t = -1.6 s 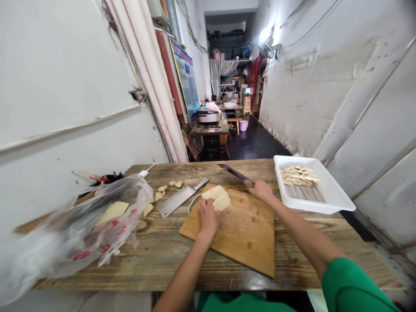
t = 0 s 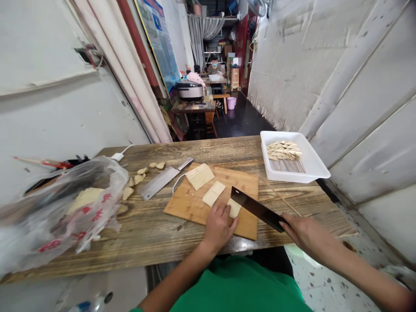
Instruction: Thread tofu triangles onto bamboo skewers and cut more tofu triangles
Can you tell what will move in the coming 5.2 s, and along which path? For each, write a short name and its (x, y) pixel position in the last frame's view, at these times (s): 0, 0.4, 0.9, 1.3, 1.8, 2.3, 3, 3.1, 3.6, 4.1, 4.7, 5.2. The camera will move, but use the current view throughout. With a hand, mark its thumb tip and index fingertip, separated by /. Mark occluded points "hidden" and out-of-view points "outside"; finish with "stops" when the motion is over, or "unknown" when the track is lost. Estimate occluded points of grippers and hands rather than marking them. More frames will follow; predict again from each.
black cleaver: (259, 210) (257, 208) (257, 206) (259, 208) (279, 209) (272, 207) (225, 198) (226, 197) (220, 195) (268, 213) (276, 208) (275, 211)
tofu slab: (234, 208) (233, 208) (234, 207) (234, 208) (238, 196) (235, 194) (235, 194) (235, 194) (235, 194) (235, 194) (239, 199) (243, 204)
left hand: (235, 218)/(234, 206) (234, 217)/(234, 206) (234, 217)/(234, 206) (232, 216)/(231, 201) (233, 202)/(234, 194) (222, 198)/(213, 189) (213, 203)/(211, 198) (213, 203)/(211, 198) (211, 202)/(210, 200) (213, 188)/(215, 184) (238, 205)/(246, 195) (242, 214)/(243, 195)
right hand: (282, 223)/(286, 229) (280, 219)/(285, 226) (278, 215)/(284, 220) (281, 220)/(286, 224) (296, 231)/(296, 234) (289, 231)/(290, 235) (243, 209)/(247, 212) (244, 208)/(247, 210) (240, 205)/(243, 208) (289, 235)/(289, 240) (295, 229)/(299, 238) (295, 232)/(298, 239)

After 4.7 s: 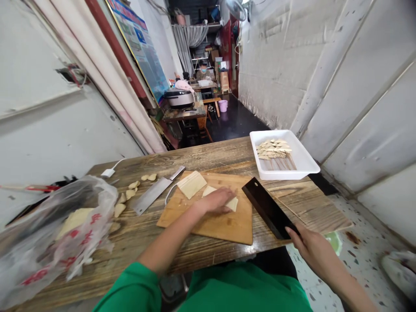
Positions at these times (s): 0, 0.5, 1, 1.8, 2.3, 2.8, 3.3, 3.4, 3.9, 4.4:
black cleaver: (268, 209) (267, 212) (261, 208) (252, 212) (252, 212) (250, 212) (248, 187) (250, 184) (245, 194) (244, 203)
tofu slab: (231, 204) (236, 209) (236, 208) (237, 210) (238, 211) (237, 211) (229, 188) (233, 187) stops
tofu slab: (209, 191) (209, 191) (209, 191) (209, 191) (209, 191) (209, 191) (209, 191) (209, 191) (213, 193) (215, 202)
left hand: (231, 210)/(238, 199) (236, 218)/(235, 199) (235, 218)/(238, 212) (233, 219)/(237, 211) (233, 219)/(238, 211) (234, 219)/(238, 210) (234, 192)/(235, 189) (231, 192)/(231, 188) (216, 198)/(215, 190) (212, 214)/(219, 196)
right hand: (288, 229)/(293, 238) (288, 232)/(293, 239) (284, 228)/(291, 234) (275, 227)/(283, 233) (276, 227)/(282, 233) (272, 225)/(278, 230) (266, 196)/(270, 199) (267, 195)/(271, 197) (263, 207)/(266, 210) (263, 217)/(267, 220)

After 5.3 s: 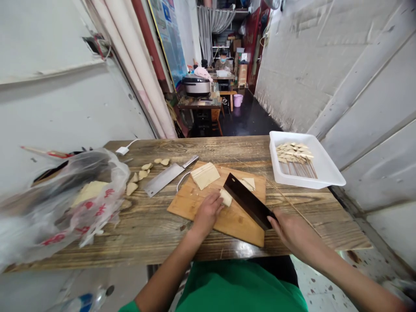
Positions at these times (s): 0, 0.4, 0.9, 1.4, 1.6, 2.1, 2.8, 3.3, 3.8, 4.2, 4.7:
black cleaver: (249, 201) (243, 203) (242, 204) (242, 204) (242, 204) (242, 204) (241, 200) (261, 187) (258, 197) (259, 200) (243, 208)
tofu slab: (226, 198) (223, 197) (224, 200) (224, 200) (223, 199) (224, 199) (228, 197) (236, 183) stops
tofu slab: hidden hidden hidden hidden hidden hidden hidden hidden hidden (217, 181) (221, 208)
left hand: (224, 206)/(225, 199) (223, 204)/(226, 201) (223, 205)/(227, 203) (225, 207)/(229, 204) (225, 207)/(229, 204) (224, 207)/(229, 204) (228, 203)/(231, 202) (215, 179)/(214, 174) (208, 182)/(204, 174) (210, 185)/(210, 184) (218, 216)/(223, 209)
right hand: (270, 217)/(272, 223) (265, 218)/(263, 218) (263, 219)/(261, 219) (262, 219)/(262, 221) (262, 220)/(261, 221) (261, 220)/(262, 224) (261, 214)/(262, 216) (277, 204)/(276, 210) (274, 216)/(271, 221) (275, 219)/(274, 225) (268, 224)/(270, 228)

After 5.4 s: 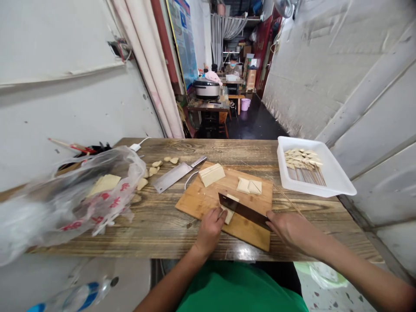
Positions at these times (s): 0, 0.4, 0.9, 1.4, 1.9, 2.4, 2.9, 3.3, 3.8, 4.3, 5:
black cleaver: (245, 211) (252, 206) (266, 205) (265, 206) (252, 207) (249, 208) (249, 209) (249, 208) (245, 211) (259, 188) (261, 200)
tofu slab: (229, 208) (227, 208) (234, 201) (233, 202) (230, 201) (230, 202) (230, 203) (230, 203) (229, 204) (237, 185) (236, 185)
left hand: (224, 219)/(229, 211) (218, 215)/(224, 206) (226, 206)/(235, 198) (225, 205)/(237, 196) (227, 211)/(231, 205) (229, 212)/(234, 207) (228, 213)/(234, 206) (228, 212)/(234, 206) (228, 211)/(233, 205) (236, 187)/(236, 192) (211, 179)/(212, 175)
right hand: (269, 221)/(271, 226) (276, 223)/(276, 227) (285, 225)/(284, 228) (284, 225)/(284, 230) (273, 226)/(271, 231) (270, 227)/(270, 231) (271, 224)/(270, 228) (271, 223)/(270, 227) (270, 230)/(269, 230) (275, 201)/(276, 210) (278, 215)/(281, 225)

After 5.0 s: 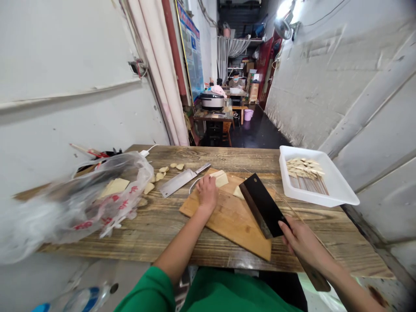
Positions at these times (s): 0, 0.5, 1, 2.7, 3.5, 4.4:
black cleaver: (263, 206) (254, 208) (243, 216) (264, 210) (250, 214) (248, 214)
left hand: (215, 185)/(216, 181) (225, 220)/(228, 213) (224, 224)/(227, 216) (232, 212)/(234, 204) (230, 223)/(234, 215) (229, 222)/(234, 215)
right hand: (280, 222)/(283, 232) (273, 226)/(273, 228) (264, 227)/(266, 232) (282, 229)/(282, 235) (272, 230)/(274, 235) (268, 228)/(272, 233)

